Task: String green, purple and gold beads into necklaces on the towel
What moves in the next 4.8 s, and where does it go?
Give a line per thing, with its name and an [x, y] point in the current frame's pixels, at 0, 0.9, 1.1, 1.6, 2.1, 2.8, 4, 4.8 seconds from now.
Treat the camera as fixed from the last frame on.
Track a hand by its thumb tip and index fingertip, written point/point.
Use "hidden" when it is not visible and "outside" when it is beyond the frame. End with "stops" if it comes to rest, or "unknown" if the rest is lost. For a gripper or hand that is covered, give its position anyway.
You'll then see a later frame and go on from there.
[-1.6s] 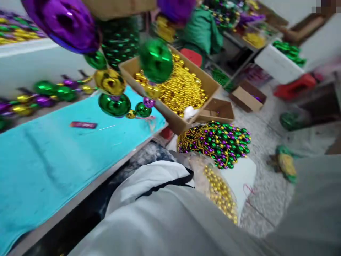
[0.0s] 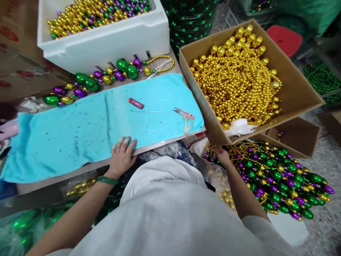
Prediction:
long beading needle: [161, 112] [161, 112] [161, 112] [161, 112] [161, 112] [161, 112] [124, 83] [109, 122]
thin white thread: [163, 101] [163, 101] [163, 101] [163, 101] [163, 101] [163, 101] [163, 101] [158, 107]
left hand: [138, 153]/[137, 141] [137, 152]/[138, 140] [136, 152]/[138, 141] [136, 152]/[137, 141] [137, 152]/[138, 141] [133, 141]/[137, 135] [112, 89]/[117, 87] [91, 105]/[99, 109]

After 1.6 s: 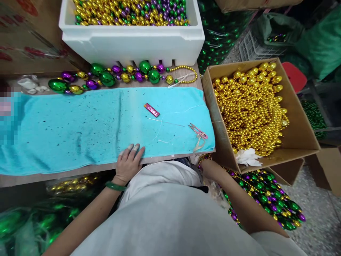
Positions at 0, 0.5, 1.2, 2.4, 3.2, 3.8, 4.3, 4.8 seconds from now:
long beading needle: [173, 124] [173, 124] [173, 124] [150, 93] [123, 128] [125, 128] [133, 122] [138, 120]
thin white thread: [181, 111] [181, 111] [181, 111] [181, 111] [171, 117] [171, 119] [148, 116] [144, 116]
left hand: [140, 159]/[144, 148] [141, 159]/[144, 148] [143, 150]/[147, 144] [141, 101]/[145, 99] [113, 112]/[118, 114] [117, 116]/[122, 117] [132, 120]/[136, 118] [136, 121]/[139, 118]
right hand: [204, 170]/[201, 172] [190, 156]/[190, 158] [196, 156]/[197, 160] [168, 129]/[167, 131] [145, 118]/[145, 119] [144, 118]/[144, 120] [137, 112]/[142, 114] [135, 111]/[140, 114]

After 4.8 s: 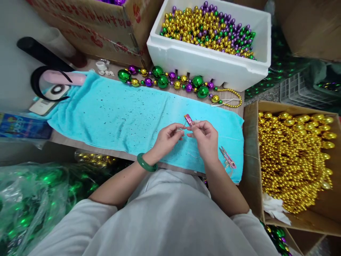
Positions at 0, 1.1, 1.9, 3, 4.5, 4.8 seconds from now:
long beading needle: [181, 129] [183, 131] [186, 118] [193, 127] [200, 129] [186, 124]
thin white thread: [189, 128] [190, 129] [251, 131] [250, 148] [211, 142] [226, 146]
left hand: [185, 132]/[186, 129] [184, 134]/[188, 130] [183, 122]/[188, 119] [196, 128]/[195, 126] [200, 135]/[199, 135] [203, 136]/[199, 133]
right hand: [192, 126]/[193, 129] [192, 124]/[193, 126] outside/[331, 139] [328, 156]/[336, 155] [211, 116]/[211, 115] [259, 137]/[258, 133]

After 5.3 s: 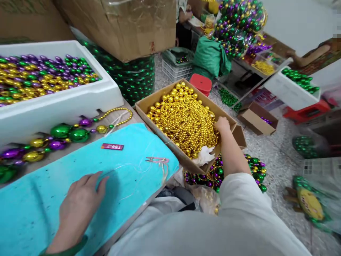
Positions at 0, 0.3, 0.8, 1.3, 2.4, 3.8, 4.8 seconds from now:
first handful of large gold beads: hidden hidden hidden hidden [160, 128] [144, 125] outside
second handful of large gold beads: hidden hidden hidden hidden hidden [199, 114] [35, 190]
left hand: [106, 178]/[103, 173] [110, 177]/[107, 173] [108, 184]/[107, 179] [130, 146]/[132, 142] [164, 132]/[164, 131] [144, 107]/[156, 122] outside
right hand: [216, 120]/[216, 119] [169, 115]/[167, 114] [148, 118]/[146, 118] [156, 119]/[154, 117] [186, 110]/[185, 111] [198, 102]/[194, 106] outside

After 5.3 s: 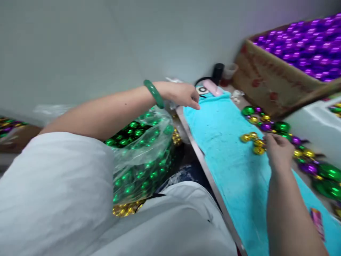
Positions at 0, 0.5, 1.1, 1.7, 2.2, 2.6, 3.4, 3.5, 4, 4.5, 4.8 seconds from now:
pair of large green beads: hidden hidden hidden [132, 129] [128, 135] [123, 126] [219, 119] [229, 119] [226, 113] stops
pair of large green beads: hidden hidden hidden [145, 140] [146, 140] [143, 133] [230, 128] [233, 128] [236, 128] stops
left hand: [192, 100]/[189, 104] [124, 135]/[125, 124] [130, 137]/[132, 124] [131, 131]/[133, 123] [131, 126]/[135, 131] [121, 110]/[129, 119] unknown

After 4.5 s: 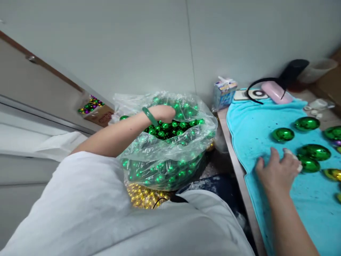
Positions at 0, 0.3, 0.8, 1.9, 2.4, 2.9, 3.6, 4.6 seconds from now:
single large green bead: hidden [164, 129] [260, 146] [296, 176] stops
left hand: [175, 116]/[175, 116] [168, 133]/[170, 127] [256, 161]/[277, 149] outside outside unknown
right hand: [261, 157]/[271, 147] [264, 158]/[274, 147] [290, 182]/[295, 173] [303, 204]/[304, 197] unknown

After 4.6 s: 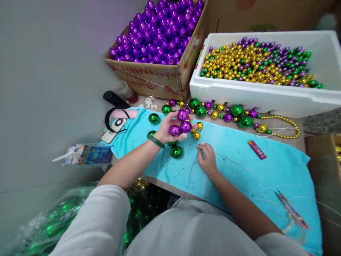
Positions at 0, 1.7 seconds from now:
handful of large purple beads: [181, 124] [186, 138]
left hand: [179, 110]/[194, 120] [166, 67]/[162, 67]

